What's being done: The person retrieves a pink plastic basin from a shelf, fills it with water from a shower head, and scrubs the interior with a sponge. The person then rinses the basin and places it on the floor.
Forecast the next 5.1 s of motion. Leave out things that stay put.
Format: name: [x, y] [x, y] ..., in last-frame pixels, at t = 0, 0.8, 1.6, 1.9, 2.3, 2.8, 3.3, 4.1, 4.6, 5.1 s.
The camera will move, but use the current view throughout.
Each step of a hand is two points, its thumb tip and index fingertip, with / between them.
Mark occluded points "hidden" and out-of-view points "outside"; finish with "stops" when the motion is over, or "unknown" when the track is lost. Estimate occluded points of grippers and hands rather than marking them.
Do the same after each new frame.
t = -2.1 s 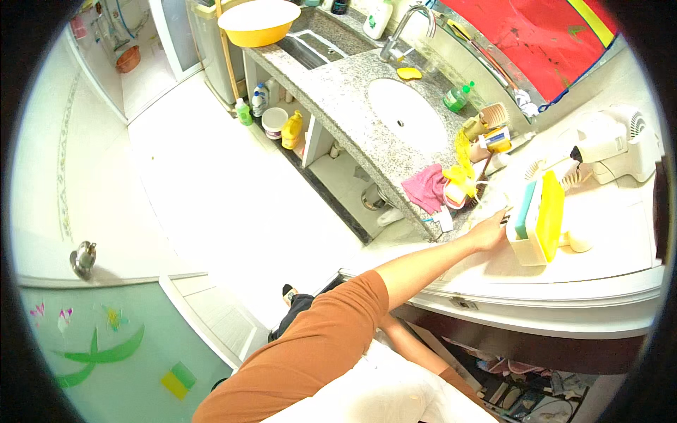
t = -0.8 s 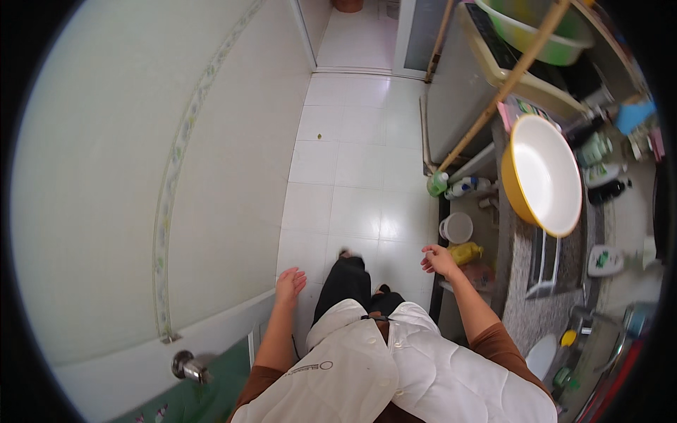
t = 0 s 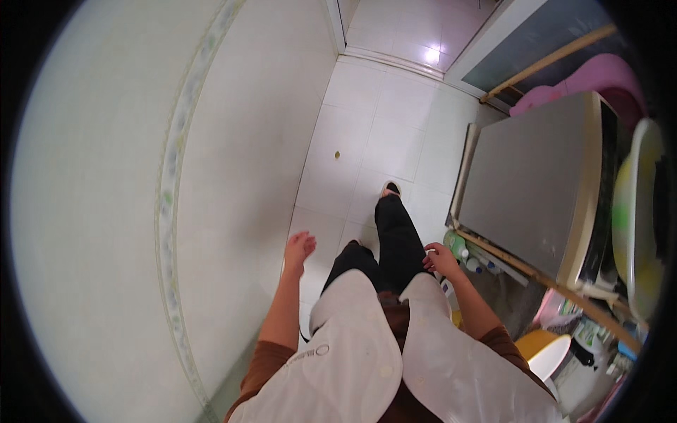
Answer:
small green leaf: [337, 155] [337, 155] [388, 152] [386, 86] [399, 25] outside outside outside hidden hidden
left hand: [306, 235]/[308, 233] [338, 163]/[334, 160] [388, 127]/[389, 129] [383, 52]/[385, 54] outside outside outside outside outside outside
right hand: [430, 254]/[424, 249] [415, 209]/[411, 204] [398, 121]/[394, 127] [397, 52]/[397, 56] outside outside outside outside outside outside

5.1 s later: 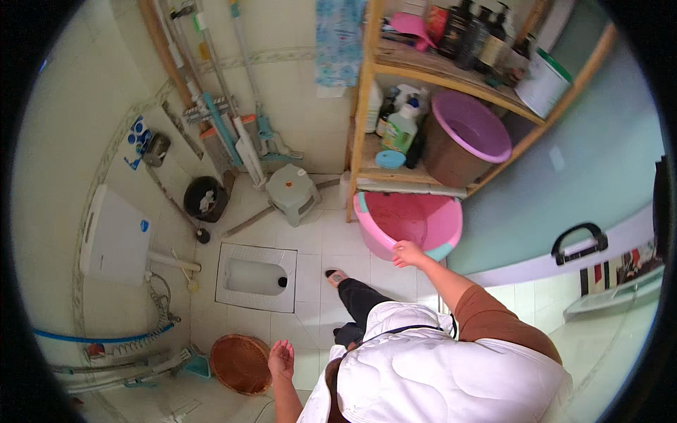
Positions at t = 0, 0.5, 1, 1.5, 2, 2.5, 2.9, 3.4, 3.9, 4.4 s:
green detergent bottle: [400, 130] [400, 130] [400, 130] [396, 133] [399, 170] [300, 283] [238, 295] [212, 285] [220, 280] [221, 287]
white bottle cap: [407, 111] [407, 111] [407, 111] [397, 115] [393, 143] [268, 285] [212, 308] [192, 301] [200, 296] [202, 305]
left hand: [280, 345]/[279, 340] [326, 331]/[324, 325] [370, 327]/[368, 323] [370, 383]/[365, 381] [329, 379]/[329, 375] [263, 421]/[261, 417] [243, 419]/[241, 417] [194, 415]/[191, 422] [185, 411]/[180, 419] [177, 408]/[176, 418]
right hand: [394, 249]/[391, 249] [444, 221]/[440, 220] [413, 148]/[413, 141] [394, 140]/[396, 134] [401, 174]/[400, 165] [306, 283]/[303, 273] [245, 296]/[240, 288] [220, 285]/[213, 279] [228, 280]/[221, 273] [228, 287]/[221, 280]

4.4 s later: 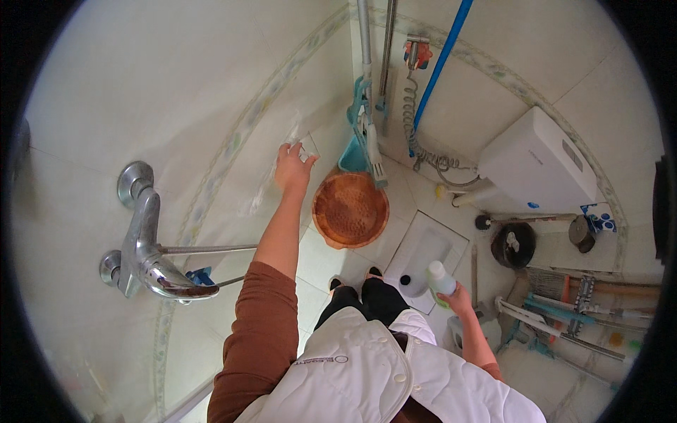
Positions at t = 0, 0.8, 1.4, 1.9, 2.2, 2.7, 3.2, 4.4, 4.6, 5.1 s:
green detergent bottle: [441, 286] [402, 281] [372, 287] [365, 281] [366, 275] [367, 276] [367, 280] [363, 278] [358, 275] [361, 266]
white bottle cap: [436, 270] [387, 268] [348, 294] [337, 289] [337, 271] [332, 301] [336, 299] [329, 282] [325, 280] [295, 271]
left hand: [314, 159]/[299, 145] [318, 171]/[302, 159] [347, 291]/[350, 274] [347, 277]/[337, 267] [334, 261]/[322, 260] [345, 284]/[347, 263] [350, 291]/[351, 271] [341, 269]/[340, 263] [326, 259]/[322, 261] [313, 261]/[307, 254]
right hand: [438, 296]/[447, 285] [401, 295]/[411, 282] [372, 301]/[376, 281] [366, 295]/[371, 275] [364, 289]/[369, 267] [367, 290]/[372, 270] [368, 292]/[372, 274] [366, 292]/[368, 272] [363, 289]/[363, 268] [364, 281]/[368, 260]

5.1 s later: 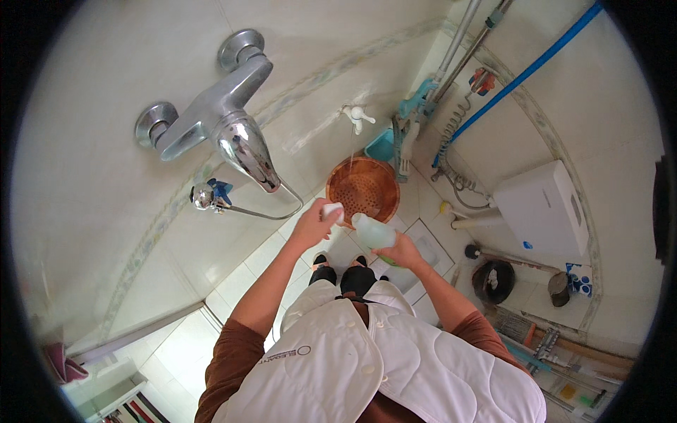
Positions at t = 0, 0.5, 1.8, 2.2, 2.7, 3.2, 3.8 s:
green detergent bottle: [379, 237] [400, 206] [398, 191] [400, 189] [392, 190] [390, 202] [391, 209]
white bottle cap: [333, 211] [300, 274] [291, 273] [294, 266] [357, 173] [375, 180] [374, 188]
left hand: [341, 214]/[333, 208] [304, 269]/[300, 273] [296, 267]/[294, 271] [300, 263]/[298, 261] [358, 171]/[350, 166] [384, 188]/[383, 173] [373, 189]/[368, 184]
right hand: [374, 253]/[382, 235] [391, 211]/[400, 204] [388, 192]/[401, 188] [390, 190]/[403, 186] [383, 200]/[393, 188] [383, 217]/[394, 199] [385, 225]/[393, 207]

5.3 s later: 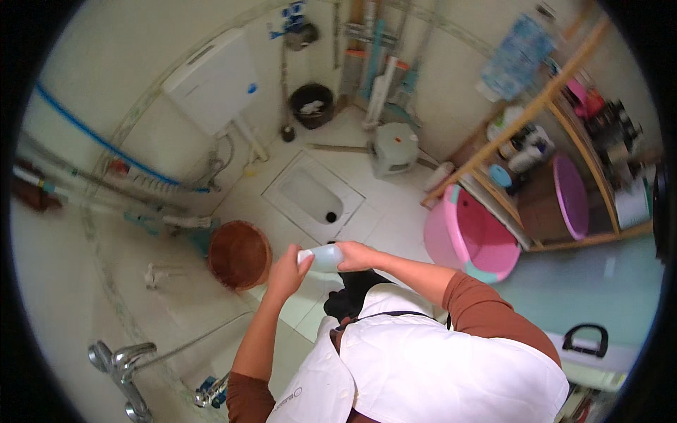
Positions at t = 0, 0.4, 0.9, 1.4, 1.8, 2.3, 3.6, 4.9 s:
green detergent bottle: [329, 258] [403, 277] [470, 252] [487, 222] [507, 152] [497, 155] [511, 151] [511, 151]
white bottle cap: [305, 258] [411, 269] [504, 232] [494, 204] [508, 138] [513, 142] [529, 139] [529, 139]
purple-pink plastic basin: [571, 197] [571, 197] [571, 197] [571, 197] [571, 197] [571, 197] [560, 200] [474, 211]
left hand: [312, 258]/[300, 254] [393, 281]/[394, 266] [484, 231]/[477, 229] [464, 232]/[462, 218] [401, 282]/[396, 274] [401, 288]/[394, 282] [468, 244]/[465, 239] [456, 256]/[454, 251]
right hand: [340, 267]/[333, 256] [410, 285]/[403, 277] [474, 261]/[470, 253] [494, 230]/[495, 222] [515, 159]/[516, 150] [506, 163]/[507, 157] [573, 229]/[567, 232] [571, 208]/[569, 210]

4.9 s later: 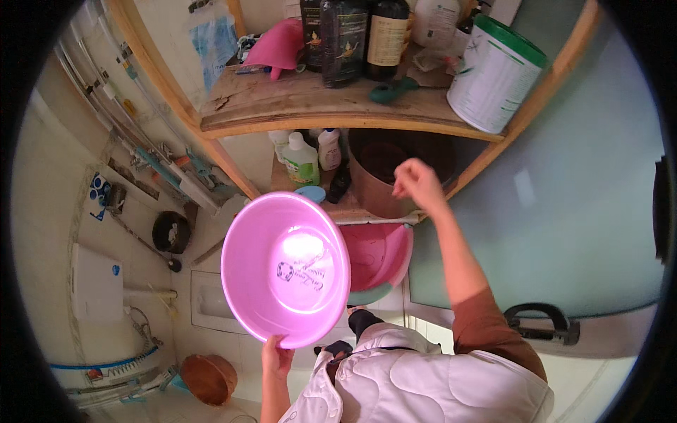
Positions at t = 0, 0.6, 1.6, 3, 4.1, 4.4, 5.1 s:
purple-pink plastic basin: [286, 270] [286, 274] [364, 173] [399, 147] [399, 147] [399, 147] hidden
pink plastic water ladle: hidden [399, 184] [425, 271] [339, 257] [383, 199] [358, 250] hidden
left hand: [278, 336]/[280, 329] [280, 341]/[278, 334] [315, 205]/[317, 197] [318, 371]/[319, 369] [304, 403]/[305, 401] [270, 403]/[271, 399] [243, 420]/[245, 418]
right hand: [399, 173]/[398, 177] [407, 172]/[415, 177] [439, 315]/[445, 309] [378, 277]/[382, 267] [373, 169]/[371, 158] [233, 309]/[232, 301] [179, 335]/[180, 331]

